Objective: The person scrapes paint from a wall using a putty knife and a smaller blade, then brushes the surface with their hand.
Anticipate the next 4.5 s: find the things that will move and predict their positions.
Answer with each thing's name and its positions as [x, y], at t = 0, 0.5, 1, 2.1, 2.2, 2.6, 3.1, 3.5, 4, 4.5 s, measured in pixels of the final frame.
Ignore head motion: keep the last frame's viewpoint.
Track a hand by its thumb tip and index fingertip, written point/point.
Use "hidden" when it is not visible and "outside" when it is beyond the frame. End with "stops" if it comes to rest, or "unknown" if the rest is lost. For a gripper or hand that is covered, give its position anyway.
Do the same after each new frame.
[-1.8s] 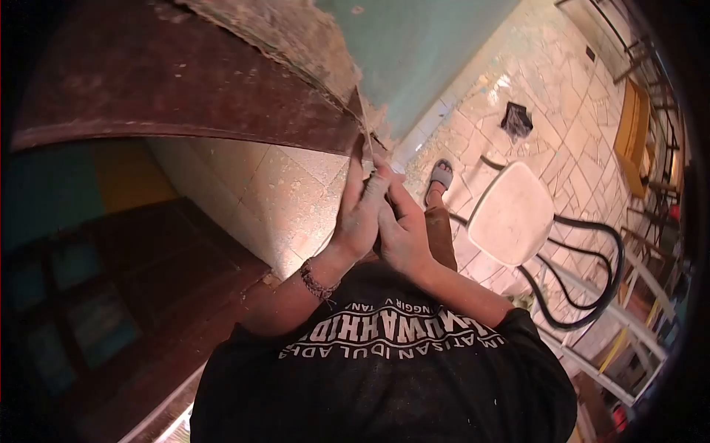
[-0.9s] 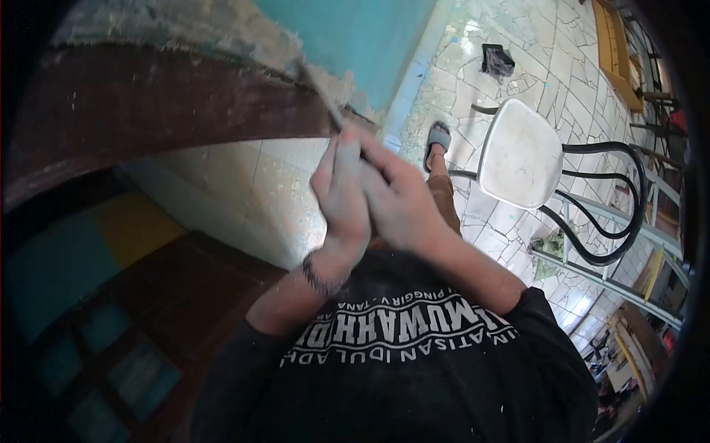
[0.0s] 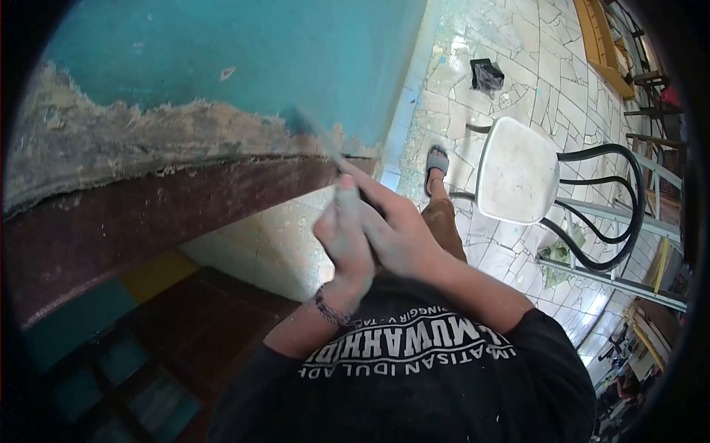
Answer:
putty knife with green and black handle: [342, 166] [346, 141] [356, 152] [356, 174] [355, 182] [334, 155] [309, 195] [233, 219] hidden hidden
left hand: [344, 170]/[364, 180] [345, 154]/[357, 152] [358, 159]/[365, 154] [360, 188]/[365, 184] [359, 190]/[362, 184] [341, 168]/[350, 162] [312, 222]/[301, 160] [193, 217]/[257, 187] [370, 47]/[374, 30] [207, 201]/[183, 184]
right hand: [357, 193]/[349, 153] [359, 172]/[354, 137] [364, 173]/[357, 150] [363, 198]/[354, 178] [363, 202]/[356, 174] [352, 180]/[342, 145] [343, 282]/[326, 202] [384, 249]/[282, 265] unknown

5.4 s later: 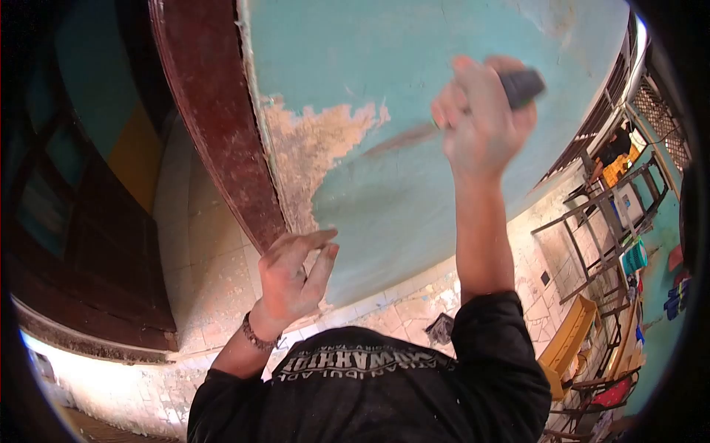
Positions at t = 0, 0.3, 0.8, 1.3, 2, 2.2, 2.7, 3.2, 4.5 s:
putty knife with green and black handle: [444, 123] [473, 103] [474, 115] [516, 130] [462, 106] [502, 113] [473, 115] [489, 115] [389, 234]
left hand: [332, 242]/[328, 229] [317, 246]/[314, 233] [404, 200]/[421, 164] [485, 137]/[486, 117] [463, 114]/[459, 106] [495, 119]/[492, 113] [464, 116]/[463, 105] [478, 119]/[474, 111] [382, 241]/[386, 232]
right hand: [477, 63]/[484, 59] [536, 56]/[526, 63] [578, 95]/[542, 74] [584, 79]/[559, 110] [527, 56]/[516, 73] [589, 79]/[581, 112] [537, 76]/[536, 100] [585, 77]/[577, 125] [399, 255]/[405, 240]

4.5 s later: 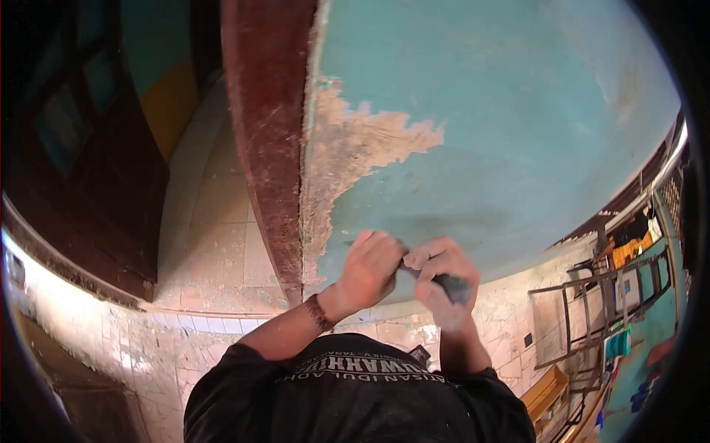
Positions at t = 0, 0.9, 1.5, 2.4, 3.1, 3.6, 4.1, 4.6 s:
putty knife with green and black handle: [404, 261] [438, 237] [458, 220] [457, 208] [435, 220] [430, 219] [424, 210] [442, 213]
left hand: [393, 265]/[401, 258] [451, 231]/[446, 220] [463, 198]/[469, 224] [463, 187]/[467, 214] [446, 187]/[449, 212] [436, 197]/[435, 217] [425, 194]/[427, 217] [444, 190]/[448, 222]
right hand: [410, 286]/[421, 273] [443, 268]/[430, 235] [465, 252]/[450, 219] [463, 239]/[452, 205] [436, 249]/[434, 216] [438, 247]/[425, 213] [429, 250]/[417, 220] [445, 246]/[430, 218]

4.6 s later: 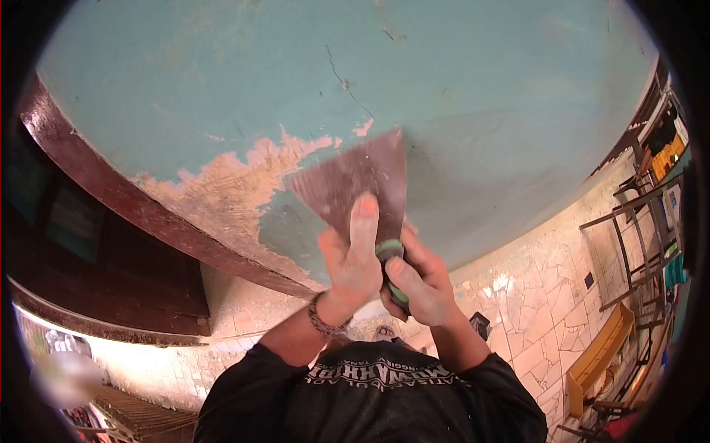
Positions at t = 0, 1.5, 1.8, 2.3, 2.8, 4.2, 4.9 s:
putty knife with green and black handle: [377, 221] [400, 219] [401, 231] [419, 210] [426, 211] [438, 200] [410, 226]
left hand: [356, 200]/[394, 228] [390, 187]/[408, 212] [391, 203]/[413, 227] [410, 175]/[430, 197] [417, 175]/[438, 197] [432, 151]/[451, 188] [399, 178]/[421, 210]
right hand: [389, 264]/[373, 227] [409, 250]/[397, 207] [411, 265]/[400, 225] [425, 243]/[415, 201] [433, 240]/[424, 199] [451, 229]/[438, 188] [423, 247]/[411, 206]

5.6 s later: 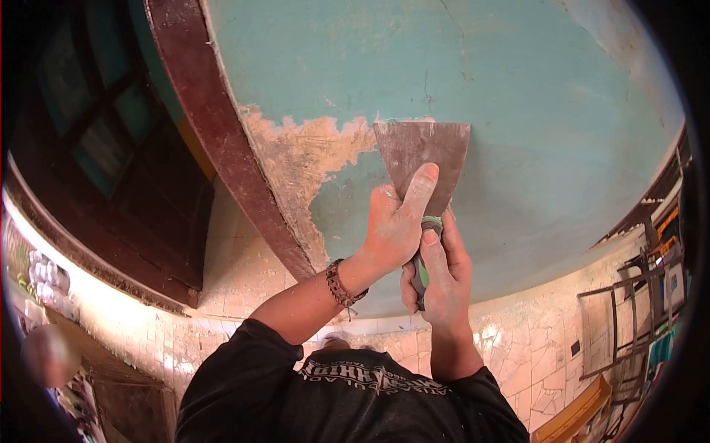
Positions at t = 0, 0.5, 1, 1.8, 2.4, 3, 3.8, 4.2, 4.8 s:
putty knife with green and black handle: [428, 206] [416, 222] [398, 226] [356, 221] [321, 215] [317, 196] [354, 226] [341, 226] [328, 233]
left hand: [430, 167]/[442, 198] [415, 179]/[431, 204] [398, 183]/[414, 209] [351, 183]/[372, 213] [315, 180]/[336, 193] [311, 160]/[341, 181] [349, 290]/[355, 277] [339, 259]/[355, 265] [325, 245]/[350, 258]
right hand: [434, 232]/[428, 198] [420, 246]/[419, 212] [401, 253]/[401, 216] [359, 251]/[366, 214] [316, 248]/[324, 211] [318, 233]/[322, 194] [360, 239]/[352, 226] [336, 173]/[325, 177] [314, 167]/[307, 174]

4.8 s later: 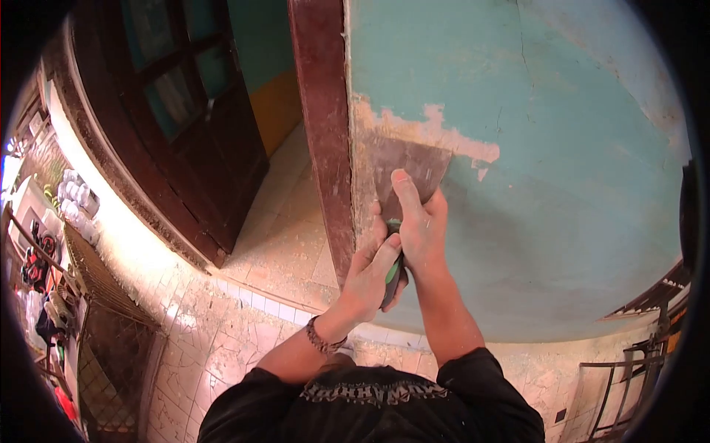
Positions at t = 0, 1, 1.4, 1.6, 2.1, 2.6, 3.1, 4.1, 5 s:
putty knife with green and black handle: [397, 215] [355, 166] [353, 116] [358, 149] [375, 177] [376, 189] [375, 171] [375, 138] [386, 171]
left hand: [392, 224]/[407, 243] [349, 176]/[365, 203] [343, 138]/[371, 164] [349, 161]/[374, 190] [373, 194]/[383, 215] [369, 209]/[387, 221] [365, 181]/[389, 197] [366, 136]/[393, 169] [376, 192]/[388, 210]
right hand: [403, 158]/[394, 162] [360, 105]/[355, 110] [361, 56]/[352, 69] [359, 88]/[351, 100] [391, 121]/[382, 124] [371, 131]/[366, 136] [384, 104]/[374, 104] [388, 64]/[384, 74] [399, 132]/[390, 141]

